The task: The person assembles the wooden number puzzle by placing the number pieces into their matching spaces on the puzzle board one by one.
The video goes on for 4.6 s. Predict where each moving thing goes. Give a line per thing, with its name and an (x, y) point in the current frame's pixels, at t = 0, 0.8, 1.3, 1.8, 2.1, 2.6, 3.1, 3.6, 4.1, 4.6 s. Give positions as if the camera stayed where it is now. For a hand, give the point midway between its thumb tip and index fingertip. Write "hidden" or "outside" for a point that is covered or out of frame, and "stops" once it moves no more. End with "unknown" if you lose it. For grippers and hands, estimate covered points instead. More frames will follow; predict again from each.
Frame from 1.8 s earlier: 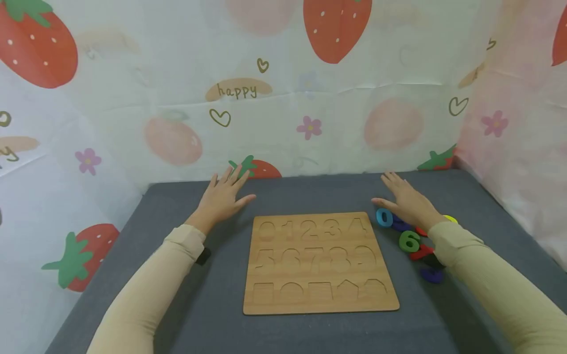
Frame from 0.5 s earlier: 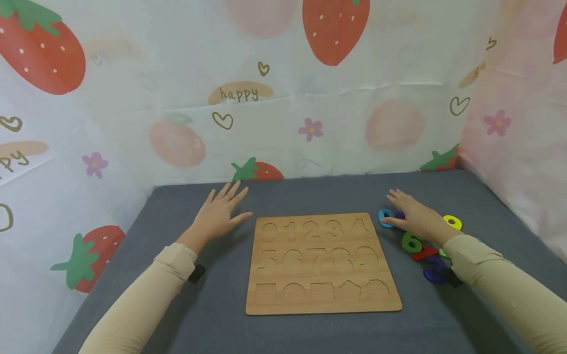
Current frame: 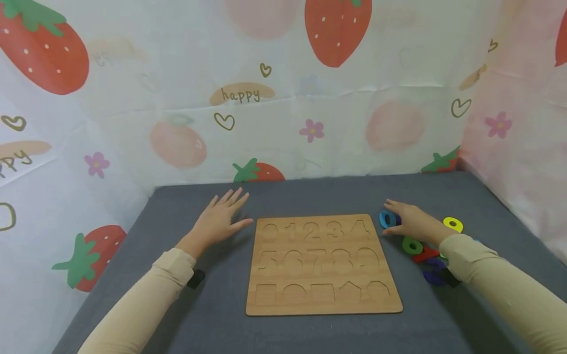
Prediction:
blue number 0 piece: (387, 219) (387, 220) (387, 218) (374, 210) (351, 210) (320, 211) (292, 218) (273, 227) (268, 231) (268, 232)
left hand: (249, 206) (247, 209) (248, 216) (251, 224) (252, 226) (255, 230) stops
right hand: (371, 216) (373, 216) (374, 215) (360, 209) (341, 207) (313, 209) (287, 216) (267, 225) (264, 229) (263, 230)

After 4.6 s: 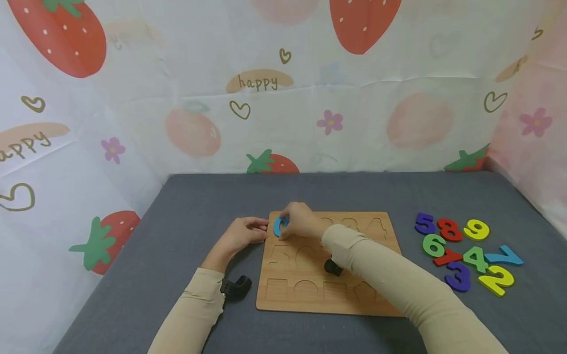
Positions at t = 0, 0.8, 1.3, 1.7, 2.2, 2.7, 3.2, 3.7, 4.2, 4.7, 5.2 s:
right hand: (275, 224) (301, 210) (344, 208) (370, 210) (398, 214) (413, 219) (417, 228) (415, 235) (413, 236) stops

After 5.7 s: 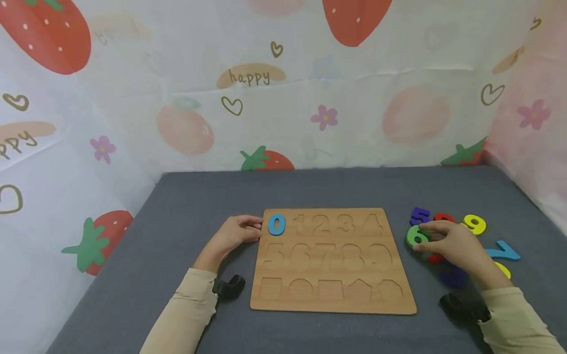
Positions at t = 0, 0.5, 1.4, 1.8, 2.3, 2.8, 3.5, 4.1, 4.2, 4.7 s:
green number 6 piece: (416, 237) (402, 237) (344, 237) (328, 237) (310, 244) (302, 254) stops
right hand: (401, 233) (389, 234) (335, 234) (320, 234) (303, 241) (295, 249) (293, 250) (308, 238) (318, 235) (359, 233)

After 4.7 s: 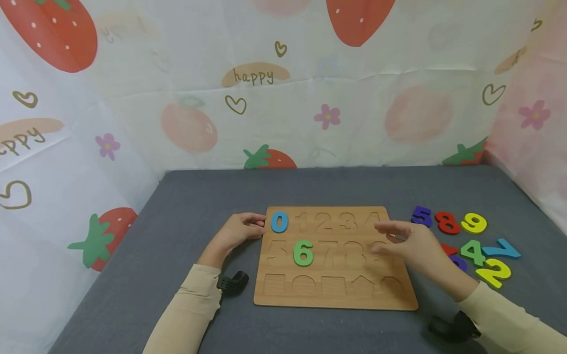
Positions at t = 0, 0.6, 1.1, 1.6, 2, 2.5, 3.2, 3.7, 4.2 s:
red number 1 piece: (449, 250) (449, 250) (449, 250) (449, 250) (441, 253) (437, 252) (379, 225) (333, 220) (312, 219)
right hand: (361, 231) (401, 232) (426, 239) (431, 241) (425, 242) (418, 248) (363, 225) (323, 219) (304, 219)

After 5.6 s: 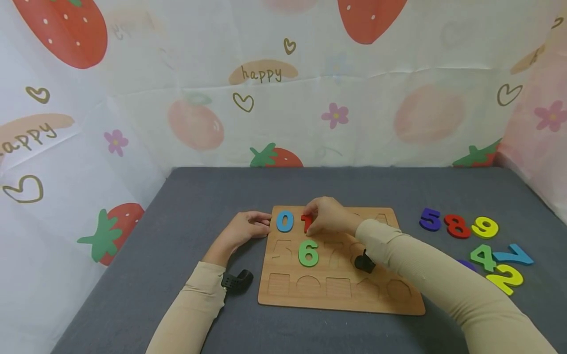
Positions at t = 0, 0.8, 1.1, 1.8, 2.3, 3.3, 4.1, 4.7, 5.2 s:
purple number 5 piece: (431, 219) (431, 219) (431, 219) (431, 219) (431, 219) (430, 220) (400, 214) (349, 217) (319, 228)
right hand: (299, 222) (314, 211) (348, 206) (384, 205) (404, 209) (416, 215) (387, 210) (340, 214) (312, 225)

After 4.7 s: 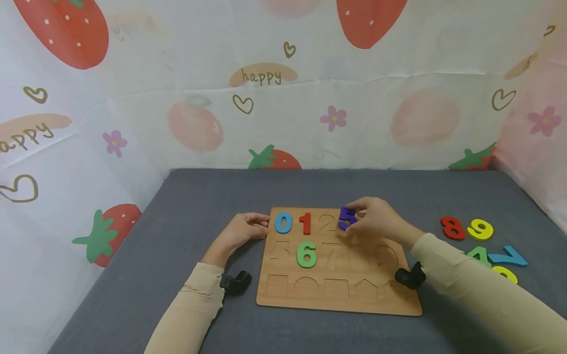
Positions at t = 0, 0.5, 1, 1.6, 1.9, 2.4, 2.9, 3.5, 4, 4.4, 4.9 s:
purple number 5 piece: (347, 218) (318, 229) (298, 241) (282, 250) stops
right hand: (338, 216) (310, 227) (290, 237) (277, 246) (275, 248) (275, 248) (274, 246) (329, 218) (378, 215) (401, 213) (421, 215)

